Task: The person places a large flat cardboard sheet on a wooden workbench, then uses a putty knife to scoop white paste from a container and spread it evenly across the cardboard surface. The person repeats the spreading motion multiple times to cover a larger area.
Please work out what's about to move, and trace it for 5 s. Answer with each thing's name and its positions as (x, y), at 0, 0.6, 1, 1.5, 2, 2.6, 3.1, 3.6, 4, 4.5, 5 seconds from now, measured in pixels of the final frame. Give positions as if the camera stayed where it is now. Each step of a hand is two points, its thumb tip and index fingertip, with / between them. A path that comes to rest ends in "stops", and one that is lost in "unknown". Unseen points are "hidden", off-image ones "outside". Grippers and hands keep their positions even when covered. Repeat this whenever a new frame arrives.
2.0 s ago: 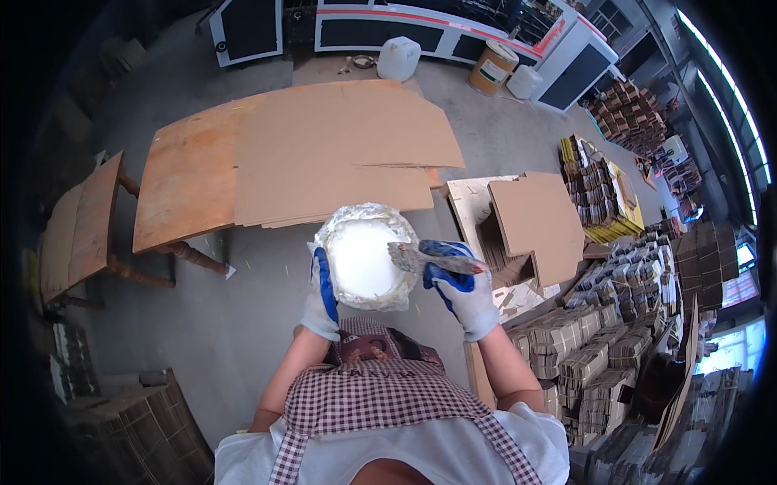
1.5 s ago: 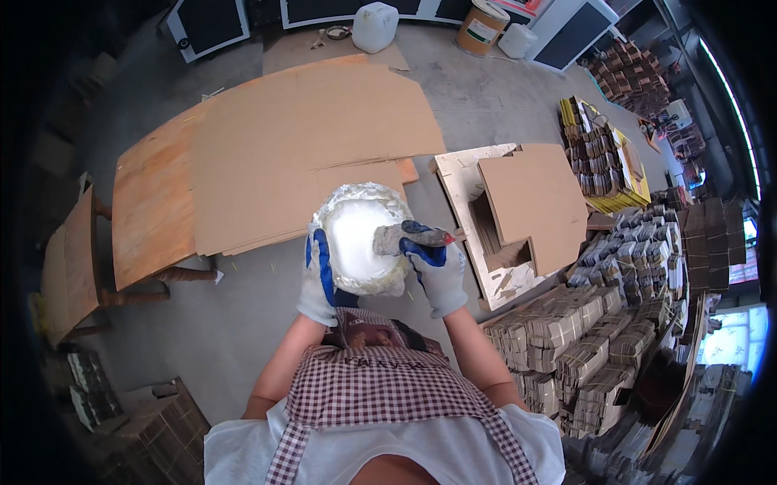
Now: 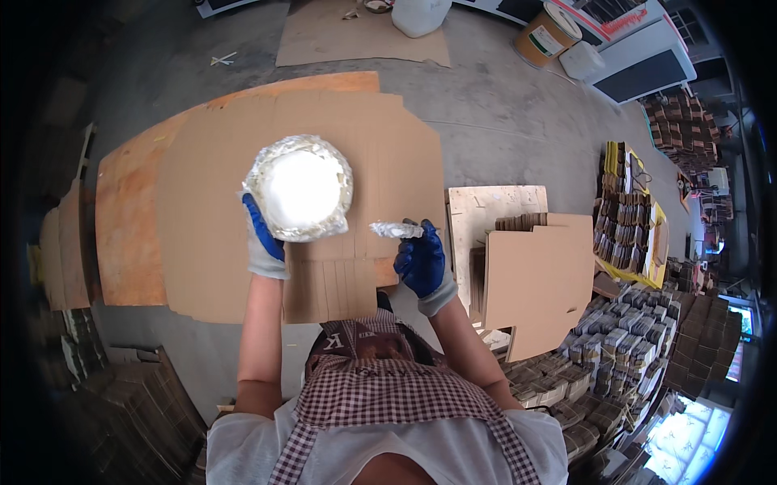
plastic-lined bowl of white paste: (300, 188) (254, 165) stops
paste-covered brush with red-tipped handle: (398, 230) (413, 203) (408, 191) (373, 143) (399, 147) (435, 149) (450, 188) (404, 165) (366, 140) (364, 136) (362, 171)
left hand: (247, 194)/(264, 175) (215, 180)/(205, 177) (333, 204)/(330, 180) (334, 199)/(331, 180) (330, 201)/(328, 181) (328, 202)/(326, 181) (332, 201)/(329, 180) (335, 199)/(330, 181) (338, 199)/(334, 180) unknown
right hand: (426, 225)/(408, 224) (440, 209)/(424, 203) (423, 191)/(414, 183) (371, 148)/(379, 140) (393, 154)/(404, 142) (432, 155)/(441, 144) (443, 194)/(453, 180) (407, 158)/(406, 153) (361, 141)/(369, 133) (354, 141)/(364, 132) (350, 176)/(359, 166)

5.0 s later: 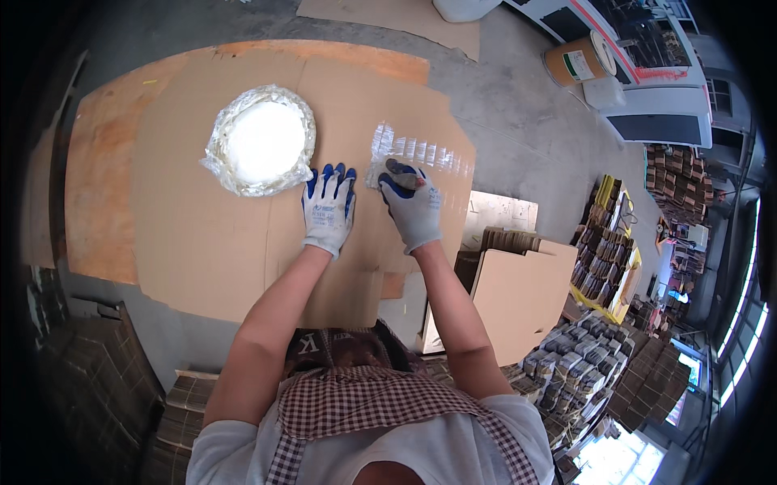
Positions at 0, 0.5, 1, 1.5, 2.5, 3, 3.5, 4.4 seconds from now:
paste-covered brush with red-tipped handle: (396, 178) (396, 218) (426, 238) (422, 222) (400, 149) (406, 136) (420, 138) (458, 153)
right hand: (382, 182)/(391, 170) (383, 226)/(395, 208) (421, 244)/(432, 225) (421, 226)/(432, 209) (390, 155)/(398, 138) (397, 144)/(408, 130) (416, 143)/(431, 136) (451, 154)/(466, 152)

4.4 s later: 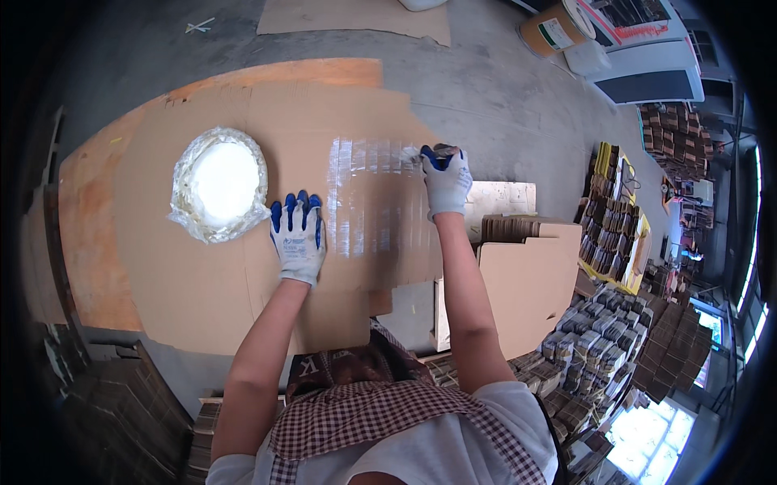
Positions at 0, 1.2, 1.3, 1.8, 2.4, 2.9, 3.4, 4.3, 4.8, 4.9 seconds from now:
paste-covered brush with red-tipped handle: (427, 155) (344, 233) (348, 241) (361, 259) (359, 264) (403, 256) (450, 246) (404, 225) (412, 250) (415, 254)
left hand: (316, 219)/(315, 198) (320, 217)/(317, 197) (320, 218)/(316, 197) (319, 216)/(316, 196) (318, 217)/(317, 195) (314, 216)/(314, 196) (317, 216)/(313, 194) (300, 358)/(298, 350) (247, 343)/(250, 345) (235, 355)/(241, 355)
right hand: (420, 158)/(437, 152) (341, 240)/(345, 221) (343, 252)/(344, 232) (354, 268)/(361, 247) (357, 272)/(364, 254) (401, 260)/(415, 249) (442, 246)/(457, 235) (404, 227)/(408, 206) (413, 252)/(417, 230) (412, 257)/(417, 234)

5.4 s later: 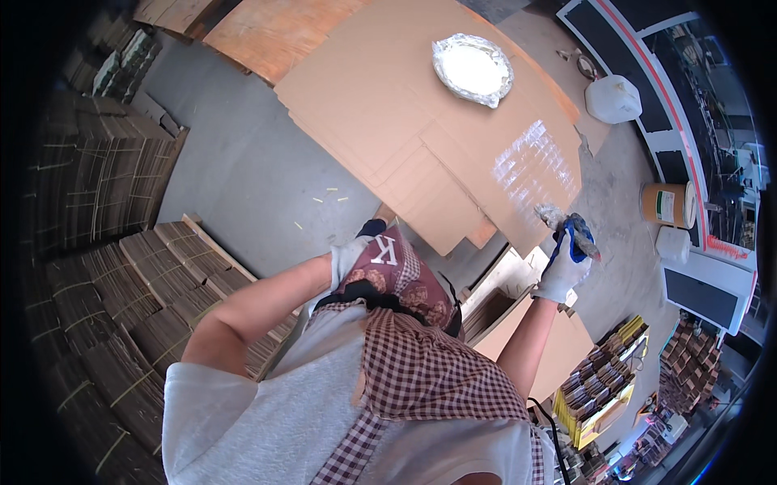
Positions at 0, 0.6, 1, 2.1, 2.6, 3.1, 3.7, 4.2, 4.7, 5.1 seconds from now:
paste-covered brush with red-tipped handle: (567, 229) (560, 223) (576, 234) (561, 228) (557, 236) (540, 252) (542, 244) (519, 186) (504, 179) (532, 179)
left hand: (391, 263)/(398, 257) (296, 252)/(299, 267) (308, 282)/(305, 281) (287, 261)/(284, 254) (414, 240)/(423, 239) (488, 139)/(499, 129) (481, 149)/(493, 136) (482, 151)/(494, 140) stops
right hand: (566, 229)/(576, 221) (575, 239)/(584, 231) (575, 234)/(585, 226) (559, 224)/(567, 219) (551, 230)/(561, 230) (535, 248)/(543, 247) (537, 241)/(551, 241) (511, 184)/(523, 177) (497, 181)/(507, 170) (526, 183)/(537, 173)

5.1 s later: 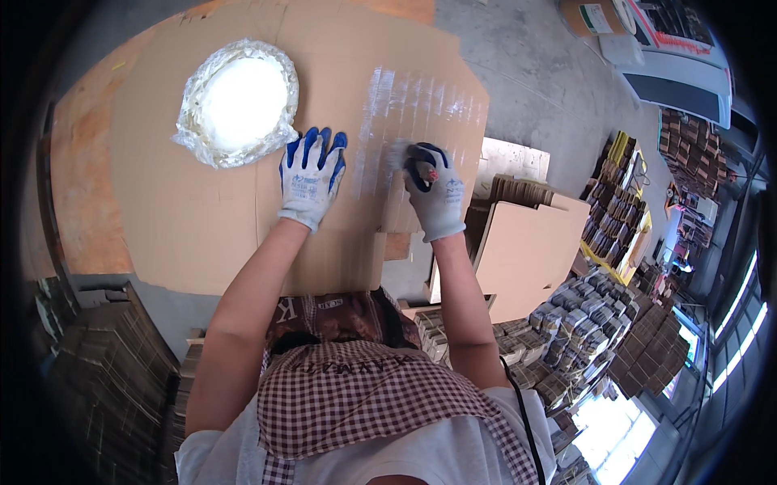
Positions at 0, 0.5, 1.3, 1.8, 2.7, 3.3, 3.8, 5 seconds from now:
paste-covered brush with red-tipped handle: (412, 162) (395, 152) (402, 122) (417, 119) (404, 74) (409, 132) (479, 122) (272, 107)
right hand: (407, 172)/(414, 150) (376, 159)/(383, 135) (384, 130)/(390, 107) (400, 125)/(410, 105) (401, 81)/(419, 67) (400, 136)/(411, 111) (474, 125)/(489, 116) (259, 99)/(271, 93)

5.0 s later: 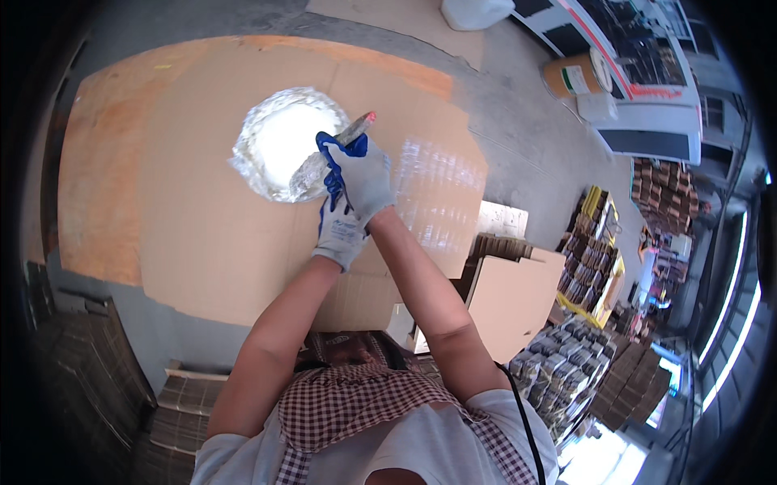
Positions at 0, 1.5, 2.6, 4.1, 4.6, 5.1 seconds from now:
paste-covered brush with red-tipped handle: (330, 155) (452, 183) (493, 178) (425, 220) (469, 224) (467, 239)
left hand: (374, 214)/(364, 186) (358, 214)/(363, 191) (364, 215)/(370, 192) stops
right hand: (323, 146)/(328, 143) (445, 202)/(453, 183) (489, 178)/(501, 177) (428, 230)/(426, 211) (468, 227)/(471, 215) (463, 244)/(469, 228)

